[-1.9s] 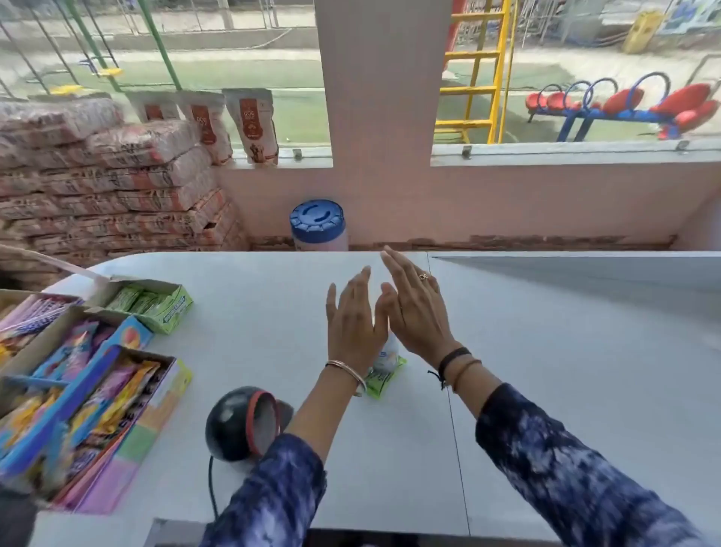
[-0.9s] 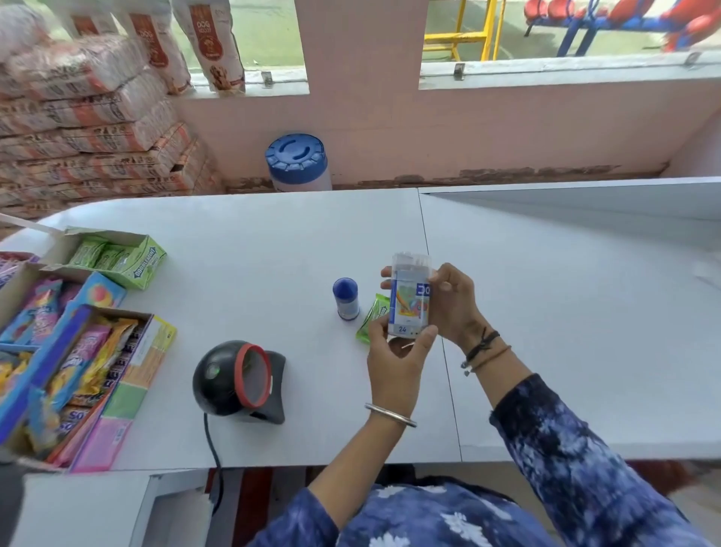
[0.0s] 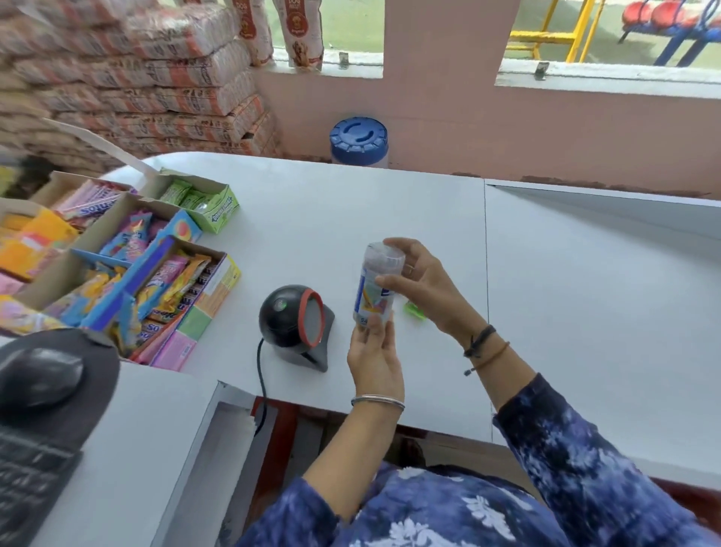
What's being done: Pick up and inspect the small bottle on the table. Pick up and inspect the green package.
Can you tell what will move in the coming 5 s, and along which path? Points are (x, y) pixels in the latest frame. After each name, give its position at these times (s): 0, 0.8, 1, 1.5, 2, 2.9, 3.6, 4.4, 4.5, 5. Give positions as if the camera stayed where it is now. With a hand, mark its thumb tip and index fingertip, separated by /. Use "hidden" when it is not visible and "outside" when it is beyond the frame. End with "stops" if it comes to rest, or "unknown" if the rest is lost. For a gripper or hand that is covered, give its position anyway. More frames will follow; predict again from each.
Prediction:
clear plastic bottle with label: (376, 286) (450, 209) (450, 224) stops
small blue-capped bottle: (401, 269) (401, 269) (400, 269) (401, 264) (413, 263) (403, 256) (427, 253) stops
small green packet: (413, 309) (413, 309) (413, 309) (413, 309) (413, 309) (413, 309) (438, 289) (434, 314) (443, 307) (447, 292)
left hand: (375, 314)/(373, 298) (399, 308)/(377, 284) (407, 287)/(391, 277) (392, 281)/(412, 267) (410, 291)/(405, 278) (410, 274)/(397, 260) (419, 298)/(411, 271) (415, 308)/(416, 304) (429, 316)/(415, 304) (431, 290)/(430, 289)
right hand: (378, 281)/(383, 247) (442, 212)/(470, 179) (438, 230)/(462, 201) (414, 251)/(406, 254) (426, 252)/(419, 240) (404, 259)/(403, 235) (457, 306)/(439, 282) (429, 327)/(420, 316) (431, 316)/(427, 311) (464, 304)/(461, 295)

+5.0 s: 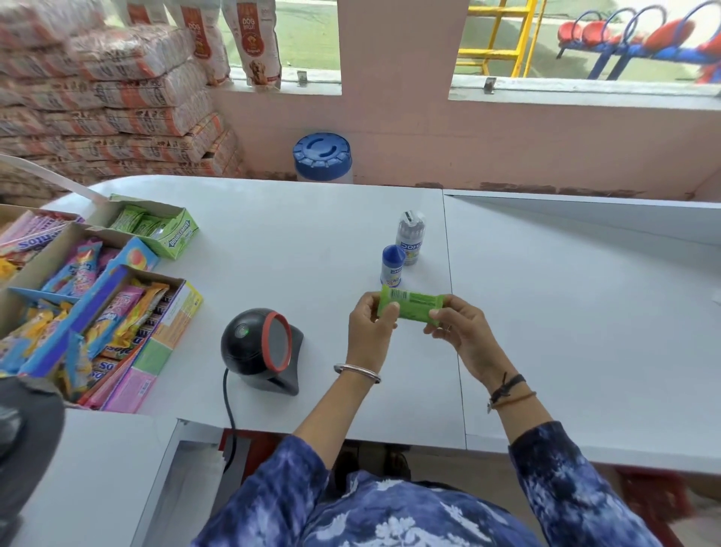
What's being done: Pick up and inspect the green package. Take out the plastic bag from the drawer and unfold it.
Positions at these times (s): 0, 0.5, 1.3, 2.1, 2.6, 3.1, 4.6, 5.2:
small green packet: (410, 305) (322, 348) (413, 286) stops
white plastic bag with red print: hidden hidden hidden hidden outside outside (371, 107) (374, 176)
left hand: (396, 303)/(395, 302) (313, 349)/(337, 330) (422, 335)/(418, 309) outside outside outside (350, 97)/(364, 94) (343, 193)/(348, 193)
right hand: (429, 315)/(425, 306) (332, 371)/(341, 363) (449, 291)/(426, 272) (282, 532)/(263, 511) outside outside (392, 40)/(401, 41) (400, 139)/(400, 152)

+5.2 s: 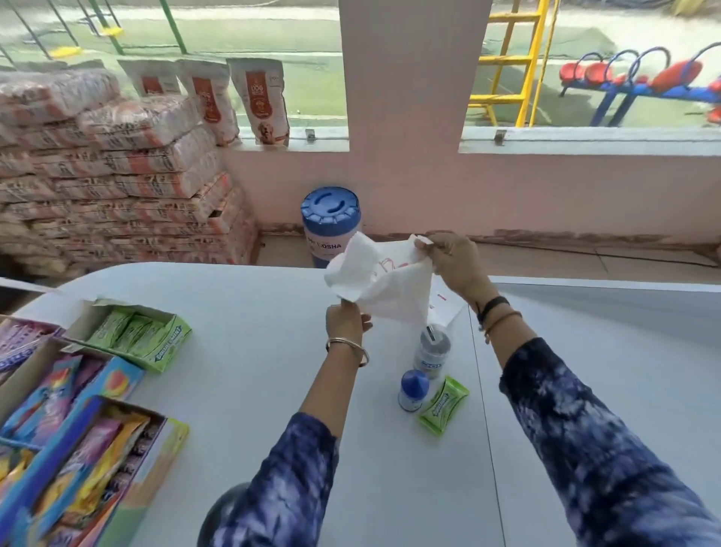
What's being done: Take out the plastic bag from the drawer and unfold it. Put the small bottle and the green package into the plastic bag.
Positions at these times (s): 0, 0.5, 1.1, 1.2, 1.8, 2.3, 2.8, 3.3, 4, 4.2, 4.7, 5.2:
clear plastic bottle with label: (431, 352) (431, 352) (431, 352) (431, 352) (431, 352) (452, 345) (428, 294) (430, 301) stops
small blue-capped bottle: (412, 390) (412, 390) (412, 390) (412, 390) (412, 390) (412, 390) (412, 390) (414, 377) (397, 312) stops
small green packet: (444, 405) (444, 405) (444, 405) (444, 405) (444, 405) (444, 405) (444, 405) (444, 405) (444, 405) (445, 400) (424, 352) (431, 371)
white plastic bag with red print: (389, 280) (400, 274) (423, 256) (428, 258) (431, 267) (424, 281) (402, 302) (407, 310) (411, 318) (413, 326) (413, 312) (406, 302)
left hand: (353, 300)/(359, 298) (356, 290)/(359, 296) (403, 276)/(400, 264) (409, 270)/(410, 250) (392, 274)/(397, 275) (401, 282)/(403, 282) (374, 301)/(375, 309) (374, 308)/(376, 310) (372, 308)/(372, 311) (378, 323)/(376, 320) (383, 325)/(381, 325) (382, 290)/(378, 313)
right hand: (418, 243)/(418, 258) (441, 240)/(429, 234) (458, 199)/(446, 195) (455, 202)/(458, 185) (438, 290)/(440, 269) (445, 350)/(452, 308) (431, 284)/(439, 268) (409, 384)/(413, 360) (406, 356)/(424, 357) (431, 399)/(460, 401) (424, 344)/(422, 347) (450, 296)/(458, 317)

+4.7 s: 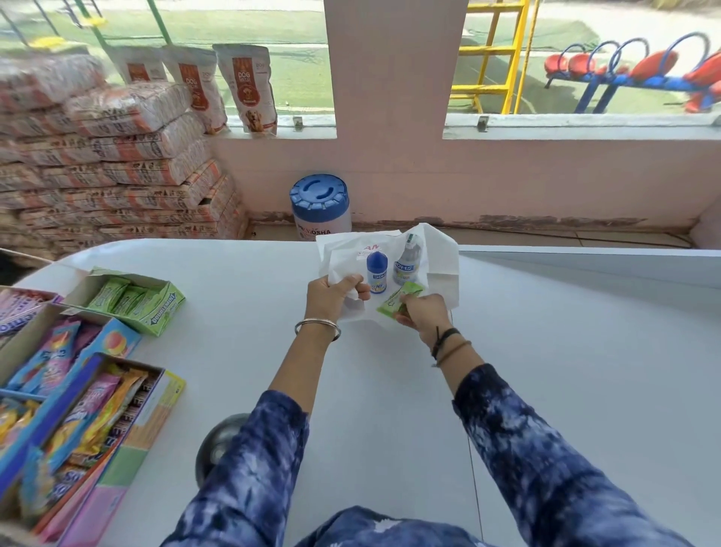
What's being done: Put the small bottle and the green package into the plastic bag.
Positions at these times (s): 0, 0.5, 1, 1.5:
white plastic bag with red print: (390, 268) (384, 259) (383, 207) (391, 280)
left hand: (362, 279)/(361, 280) (360, 246)/(358, 269) (359, 98)/(355, 104) (350, 285)/(353, 286)
right hand: (402, 300)/(400, 303) (423, 252)/(431, 271) (437, 111)/(437, 116) (441, 287)/(442, 289)

